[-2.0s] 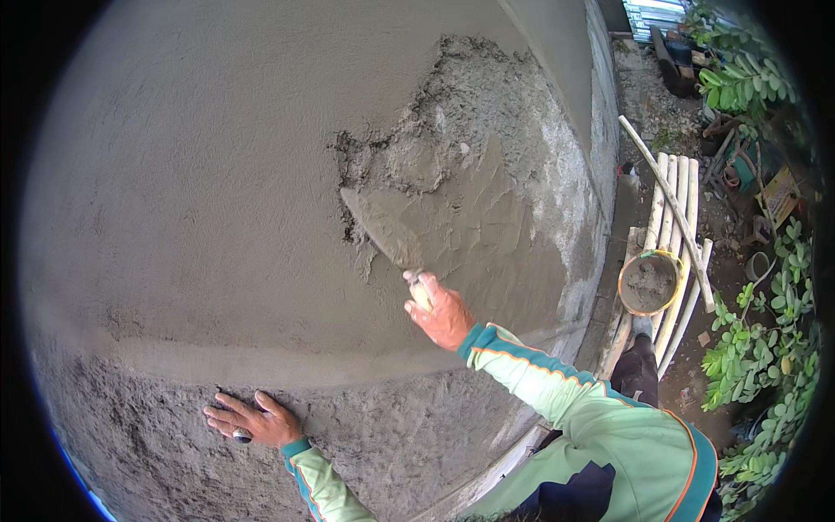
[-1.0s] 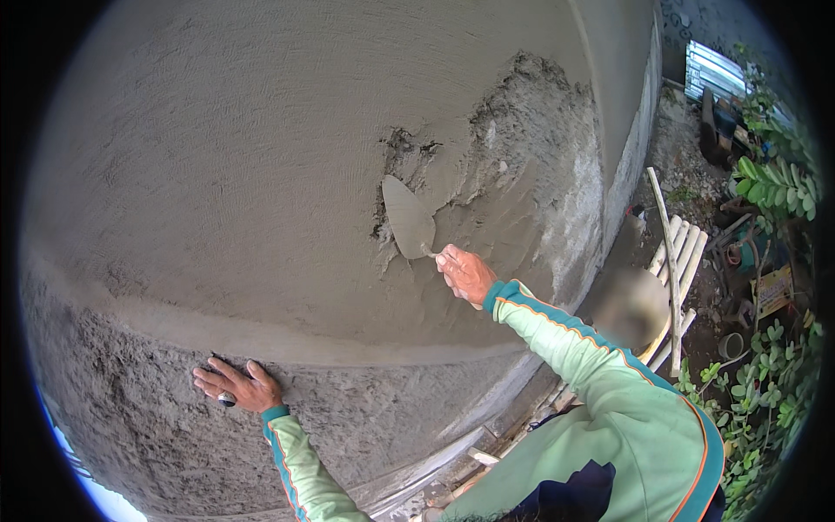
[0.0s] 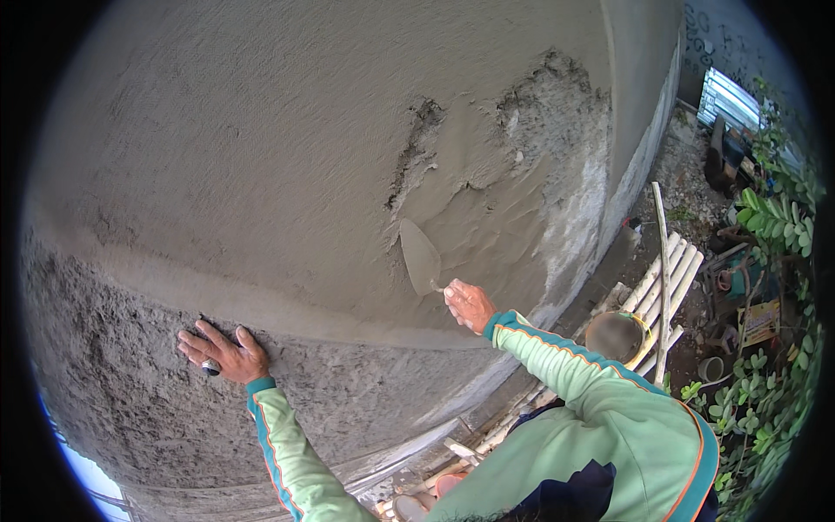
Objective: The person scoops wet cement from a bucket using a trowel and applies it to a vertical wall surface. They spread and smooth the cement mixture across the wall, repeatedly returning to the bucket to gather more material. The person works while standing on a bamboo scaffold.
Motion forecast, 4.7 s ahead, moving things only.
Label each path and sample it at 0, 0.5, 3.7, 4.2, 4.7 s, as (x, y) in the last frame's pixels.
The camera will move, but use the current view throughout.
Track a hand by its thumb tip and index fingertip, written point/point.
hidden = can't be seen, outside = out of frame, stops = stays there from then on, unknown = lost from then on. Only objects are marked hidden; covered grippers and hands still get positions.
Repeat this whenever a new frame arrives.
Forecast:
pointed steel trowel with wooden handle: (425, 266) (467, 219) (632, 348) (610, 367) (599, 333)
right hand: (446, 288)/(450, 303) (479, 239)/(486, 253) (635, 359)/(639, 360) (611, 373)/(614, 377) (589, 358)/(591, 352)

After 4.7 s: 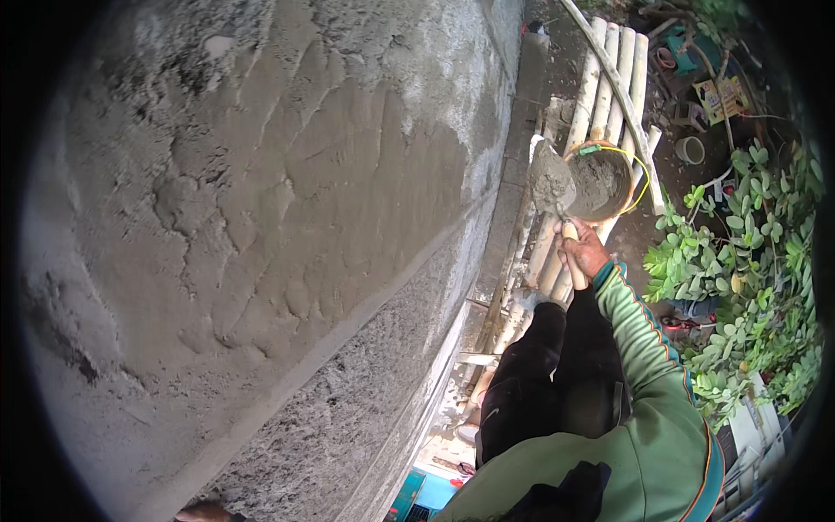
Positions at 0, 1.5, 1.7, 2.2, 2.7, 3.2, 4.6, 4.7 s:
pointed steel trowel with wooden handle: (558, 198) (105, 286) (175, 347) (126, 255) hidden (104, 305) hidden hidden
right hand: (561, 243)/(560, 230) (147, 317)/(179, 340) (213, 381)/(241, 381) (159, 262)/(183, 223) (45, 231)/(88, 255) (134, 304)/(141, 266) (114, 47)/(157, 18) unknown

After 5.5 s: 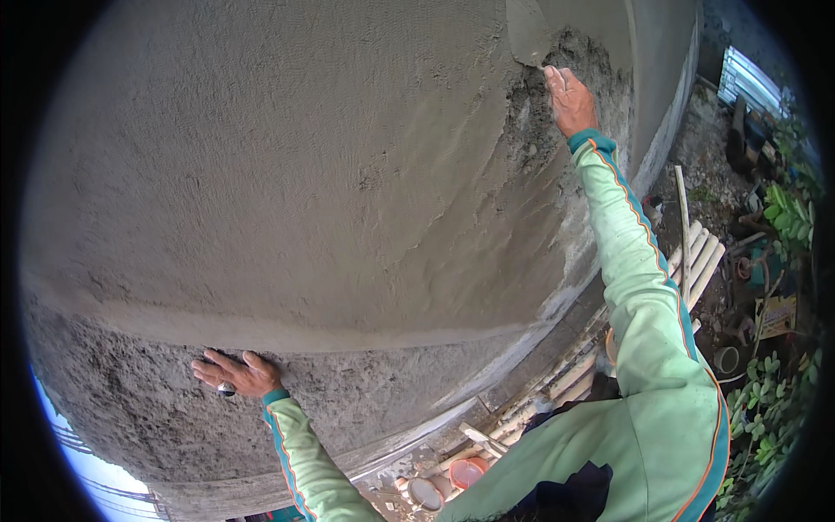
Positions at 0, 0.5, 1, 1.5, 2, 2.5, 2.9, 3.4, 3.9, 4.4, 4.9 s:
pointed steel trowel with wooden handle: (532, 44) (444, 237) (392, 303) (422, 151) (410, 303) (400, 323) (415, 253) (454, 307) (364, 336) (320, 222) (490, 384)
left hand: (245, 353)/(205, 351) (245, 354)/(204, 352) (247, 352)/(206, 350) (250, 347)/(210, 345) (251, 345)/(210, 341) (252, 343)/(213, 338) (254, 338)/(217, 334) (253, 339)/(217, 335) (249, 346)/(212, 340) (247, 345)/(209, 341) (245, 348)/(207, 344)
right hand: (544, 73)/(550, 89) (471, 253)/(485, 258) (421, 318)/(436, 309) (449, 193)/(466, 197) (417, 327)/(429, 332) (422, 331)/(435, 325) (416, 287)/(429, 293) (454, 327)/(461, 336) (379, 349)/(391, 357) (335, 259)/(346, 275) (496, 414)/(505, 403)

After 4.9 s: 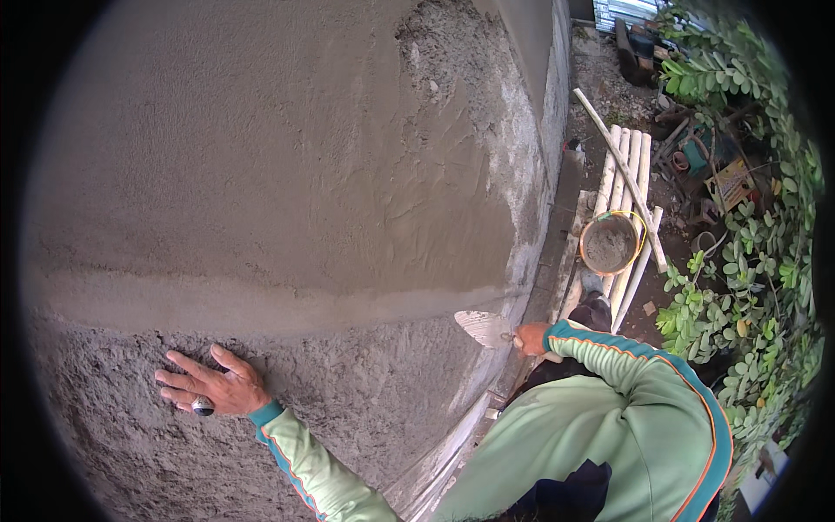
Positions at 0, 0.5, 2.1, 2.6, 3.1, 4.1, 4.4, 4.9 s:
pointed steel trowel with wooden handle: (493, 331) (545, 331) (621, 250) (628, 224) (622, 230) (624, 257) (610, 264) (612, 248)
left hand: (213, 347)/(169, 351) (259, 365)/(216, 367) unknown
right hand: (515, 358)/(517, 344) (557, 361)/(559, 356) (640, 251)/(643, 251) (635, 225)/(638, 225) (634, 238)/(637, 237) (628, 248)/(631, 249) (615, 271)/(618, 271) (621, 259)/(625, 259)

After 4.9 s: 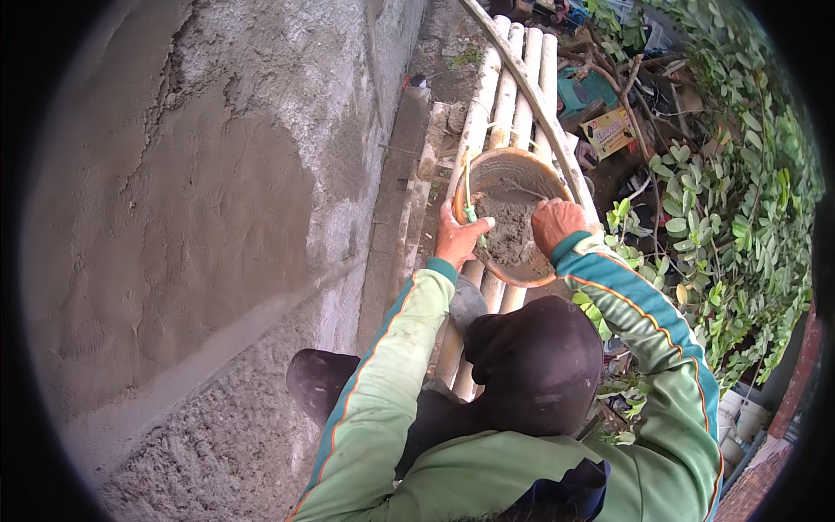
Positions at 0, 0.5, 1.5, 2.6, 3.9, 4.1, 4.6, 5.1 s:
pointed steel trowel with wooden handle: (524, 194) (520, 260) (562, 225) (545, 206) (538, 248) (553, 231) (559, 205) (516, 244)
orange cement bucket with yellow handle: (514, 217) (514, 225) (544, 223) (508, 222) (517, 222) (510, 224) (515, 224) (518, 220)
left hand: (491, 224)/(461, 202) (475, 241)/(468, 229) (503, 252)/(501, 248) (491, 251)/(489, 250) (500, 254)/(500, 260) (495, 258)/(493, 262) (498, 254)/(497, 256) (508, 248)/(504, 248)
right hand: (546, 218)/(552, 217) (537, 258)/(542, 260) (561, 237)/(563, 237) (558, 205)/(564, 203) (546, 254)/(554, 264) (559, 239)/(573, 245) (581, 224)/(585, 222) (519, 266)/(525, 268)

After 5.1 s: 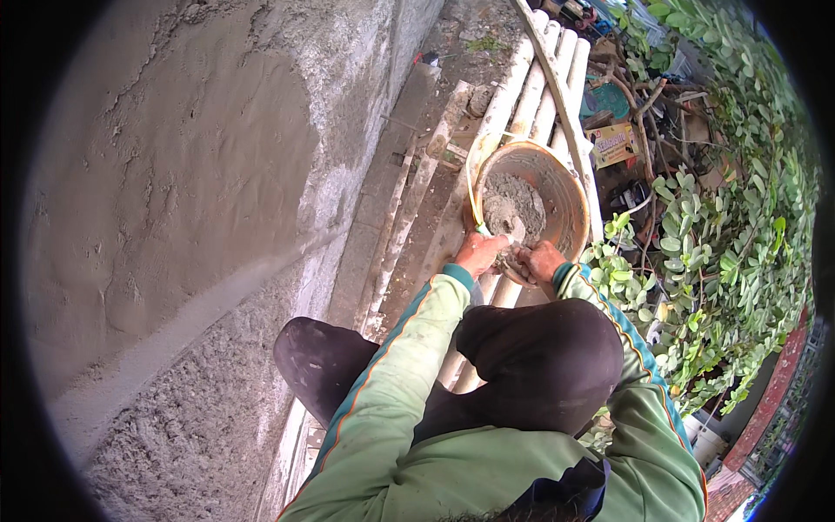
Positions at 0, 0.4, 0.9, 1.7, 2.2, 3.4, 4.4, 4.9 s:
pointed steel trowel with wooden handle: (514, 235) (538, 223) (549, 62) (231, 67) (198, 25) (153, 167) (244, 2) (188, 208)
left hand: (509, 238)/(502, 238) (317, 325)/(212, 301) unknown
right hand: (516, 259)/(520, 261) (552, 262)/(550, 260) (566, 105)/(530, 85) (200, 175)/(213, 153) (210, 67)/(193, 116) (176, 201)/(184, 240) (245, 34)/(251, 65) (204, 243)/(215, 270)

